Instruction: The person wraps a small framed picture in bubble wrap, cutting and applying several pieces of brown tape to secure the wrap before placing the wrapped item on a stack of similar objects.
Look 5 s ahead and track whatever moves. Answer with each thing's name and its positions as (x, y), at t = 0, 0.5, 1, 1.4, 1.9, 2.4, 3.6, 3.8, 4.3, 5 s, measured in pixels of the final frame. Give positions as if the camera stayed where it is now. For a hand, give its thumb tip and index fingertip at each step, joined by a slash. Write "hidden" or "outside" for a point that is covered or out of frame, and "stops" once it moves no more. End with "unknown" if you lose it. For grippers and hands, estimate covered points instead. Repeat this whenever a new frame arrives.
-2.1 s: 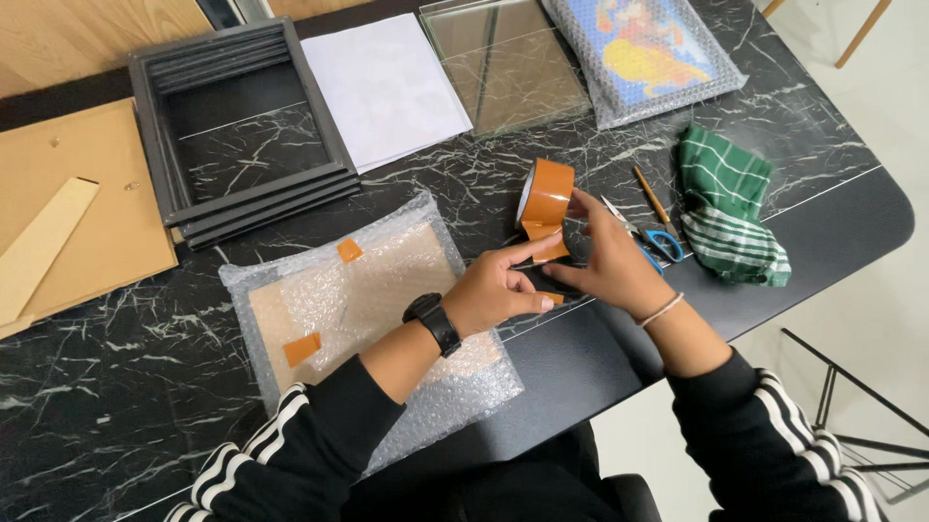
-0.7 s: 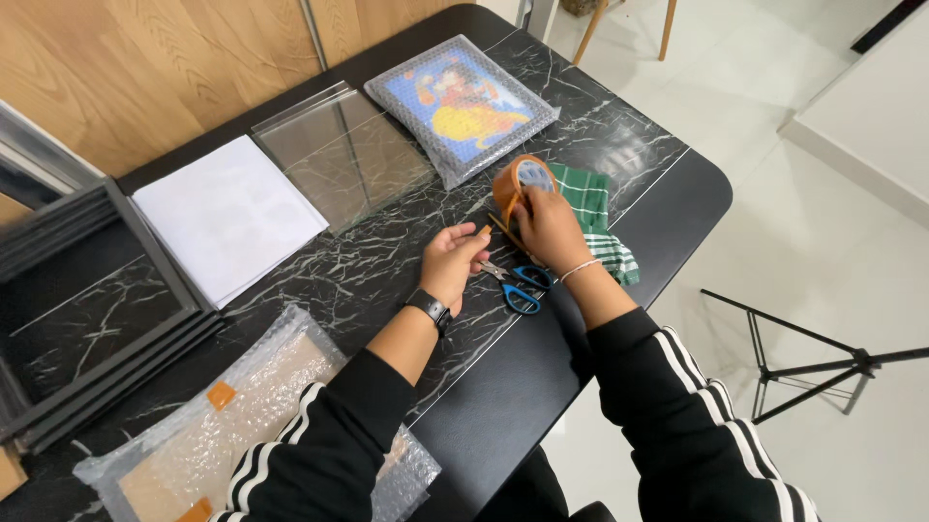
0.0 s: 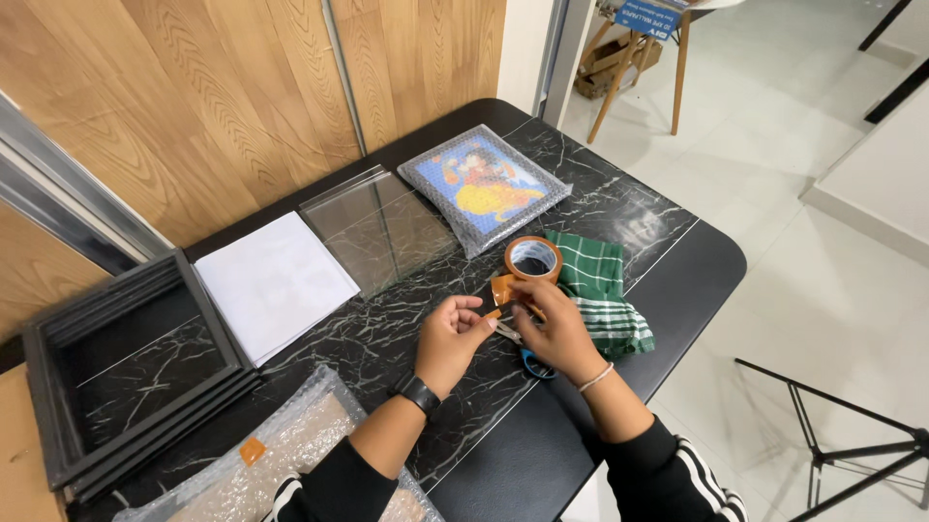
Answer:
bubble wrap around a face-down frame: (283, 471) (283, 471) (283, 471) outside outside outside outside outside (281, 519) (284, 508)
narrow strip of brown tape: (492, 315) (407, 380) (292, 468) outside outside outside outside outside outside outside
left hand: (494, 323)/(480, 304) (461, 362)/(457, 346) (258, 458)/(290, 457) outside outside outside outside outside outside outside
right hand: (513, 308)/(507, 288) (459, 359)/(450, 356) (310, 470)/(312, 469) outside outside outside outside outside outside outside

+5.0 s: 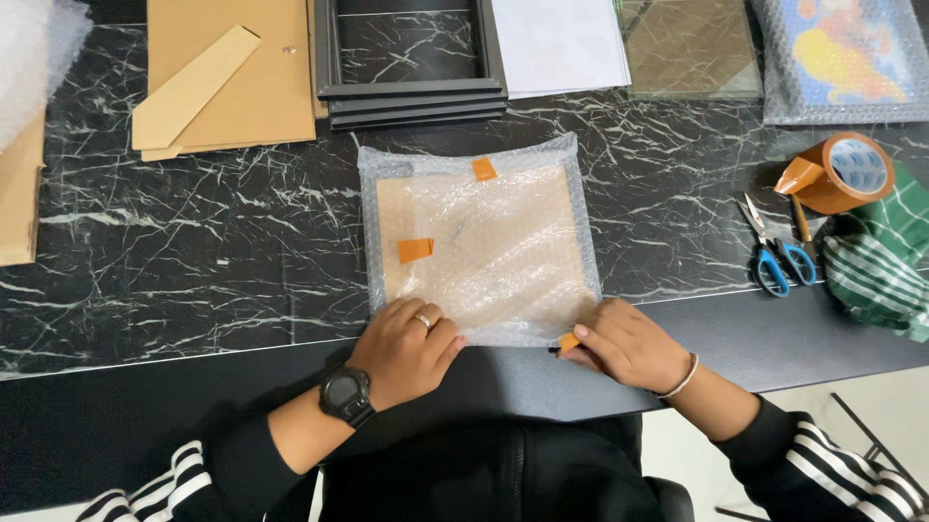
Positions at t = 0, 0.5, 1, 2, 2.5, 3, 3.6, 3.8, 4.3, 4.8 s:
narrow strip of brown tape: (568, 344) (588, 246) (578, 228) (524, 323) (513, 322) (502, 321) stops
left hand: (464, 339)/(445, 337) (460, 329)/(440, 325) (490, 351)/(488, 339) (481, 345)/(489, 338) (476, 345)/(477, 329) (477, 341)/(479, 325) (476, 345)/(476, 329) stops
right hand: (570, 348)/(568, 326) (571, 332)/(597, 252) (566, 329)/(587, 245) (537, 332)/(541, 318) (538, 316)/(547, 299) (515, 309)/(514, 313) (499, 323)/(504, 321) (497, 331)/(505, 317) (491, 334)/(512, 309) (501, 302)/(506, 286)

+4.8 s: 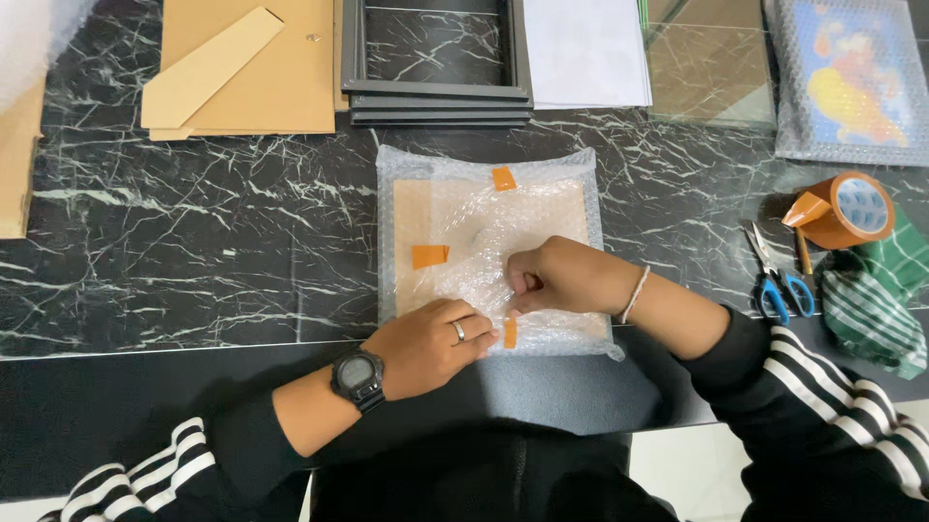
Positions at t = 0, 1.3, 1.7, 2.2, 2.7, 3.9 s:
bubble wrap around a face-down frame: (492, 252) (494, 260) (500, 268) (494, 264) (501, 270) (515, 261)
left hand: (489, 350)/(487, 339) (483, 362)/(487, 210) (460, 257)/(438, 181) (411, 164)/(408, 162) (391, 188)/(399, 177) (462, 188)/(472, 172)
right hand: (516, 310)/(522, 294) (487, 348)/(494, 213) (521, 257)/(552, 166) (573, 158)/(575, 147) (589, 191)/(574, 171) (824, 229)/(876, 184)

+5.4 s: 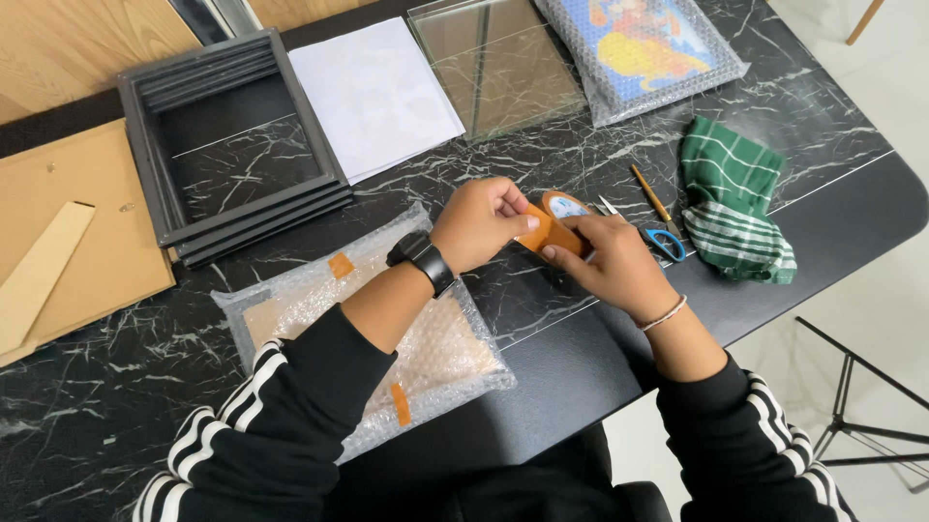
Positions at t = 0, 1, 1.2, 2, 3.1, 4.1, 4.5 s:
roll of brown tape: (562, 226) (568, 247) (570, 251) (572, 258) (575, 244) stops
blue-handled scissors: (644, 235) (644, 235) (644, 235) hidden (641, 235) (662, 223) (676, 224)
left hand: (533, 222)/(525, 210) (548, 188)/(557, 167) (555, 201)/(573, 156) (561, 216)/(570, 120) (585, 216)/(585, 169) (592, 228)/(584, 201) (591, 241)/(577, 223)
right hand: (549, 250)/(558, 228) (572, 241)/(570, 235) (586, 228)/(598, 210) (585, 195)/(585, 197) (651, 269)/(666, 258) (674, 248)/(684, 239) (682, 253)/(684, 241)

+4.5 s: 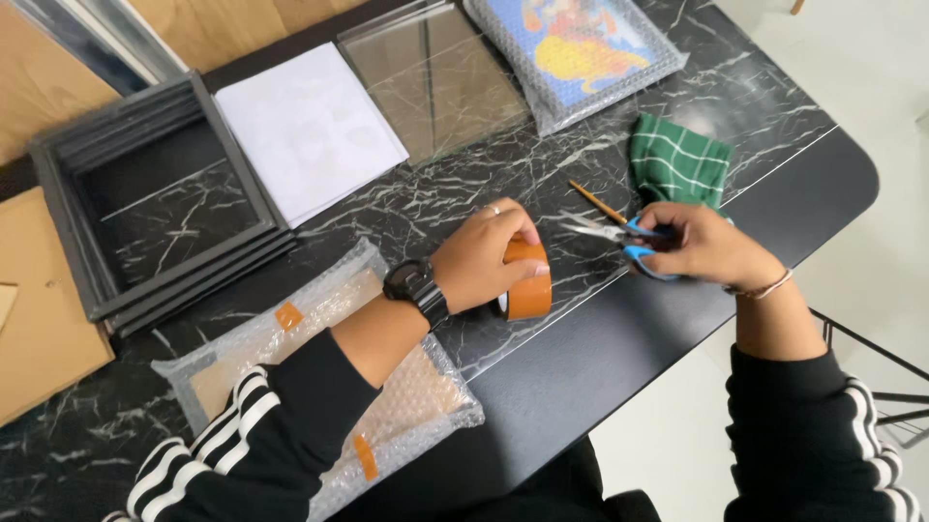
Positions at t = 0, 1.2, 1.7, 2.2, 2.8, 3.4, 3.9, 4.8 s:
roll of brown tape: (523, 281) (522, 276) (522, 275) (522, 275) (523, 279) (529, 278) (557, 227) (534, 250)
blue-handled scissors: (627, 238) (624, 225) (596, 220) (596, 220) (589, 206) (591, 235) stops
left hand: (543, 265)/(526, 248) (546, 265)/(544, 213) (547, 268)/(548, 208) (548, 271)/(551, 209) (547, 271)/(544, 181) (544, 255)/(490, 180) (244, 343)/(266, 326) (265, 478)/(281, 433)
right hand: (638, 264)/(639, 251) (628, 251)/(623, 242) (598, 243)/(598, 236) (597, 242)/(608, 236) (596, 226)/(611, 222) (514, 301)/(529, 275) (536, 264)/(556, 243) (302, 441)/(299, 417)

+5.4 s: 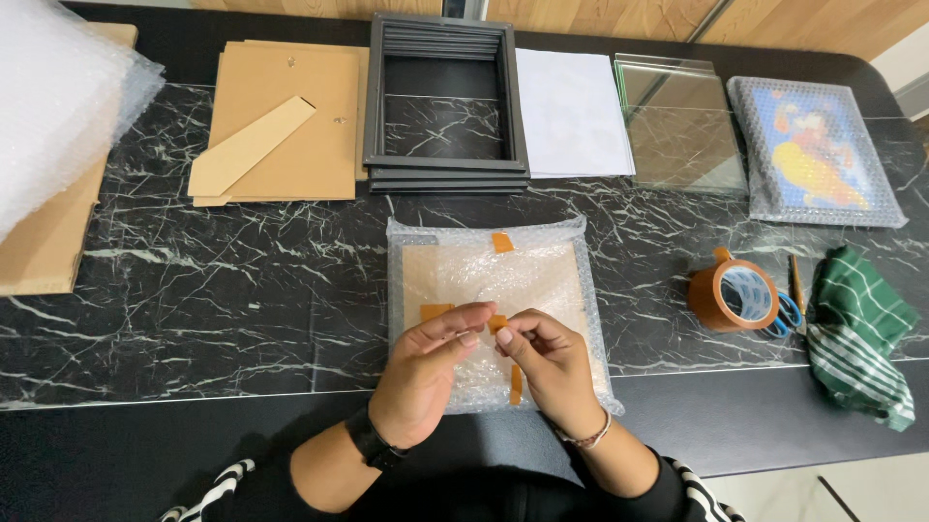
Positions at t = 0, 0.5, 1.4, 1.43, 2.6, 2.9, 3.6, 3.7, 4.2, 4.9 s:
small piece of brown tape: (496, 323) (497, 358) (547, 289) (544, 289) (457, 378) (440, 387) (441, 386) (440, 383) (443, 377) hidden
left hand: (477, 340)/(488, 316) (492, 362)/(497, 364) (420, 251)/(421, 246) (419, 253)/(419, 246) (424, 394)/(441, 391) (417, 395)/(431, 392) (422, 396)/(421, 392) (420, 398)/(426, 387) (420, 402)/(439, 381) (483, 365)/(496, 340)
right hand: (501, 337)/(499, 333) (498, 367)/(498, 370) (554, 298)/(551, 294) (553, 297)/(550, 292) (467, 370)/(462, 375) (443, 378)/(446, 380) (444, 384)/(439, 382) (444, 378)/(431, 352) (455, 384)/(457, 373) (703, 289)/(738, 275)

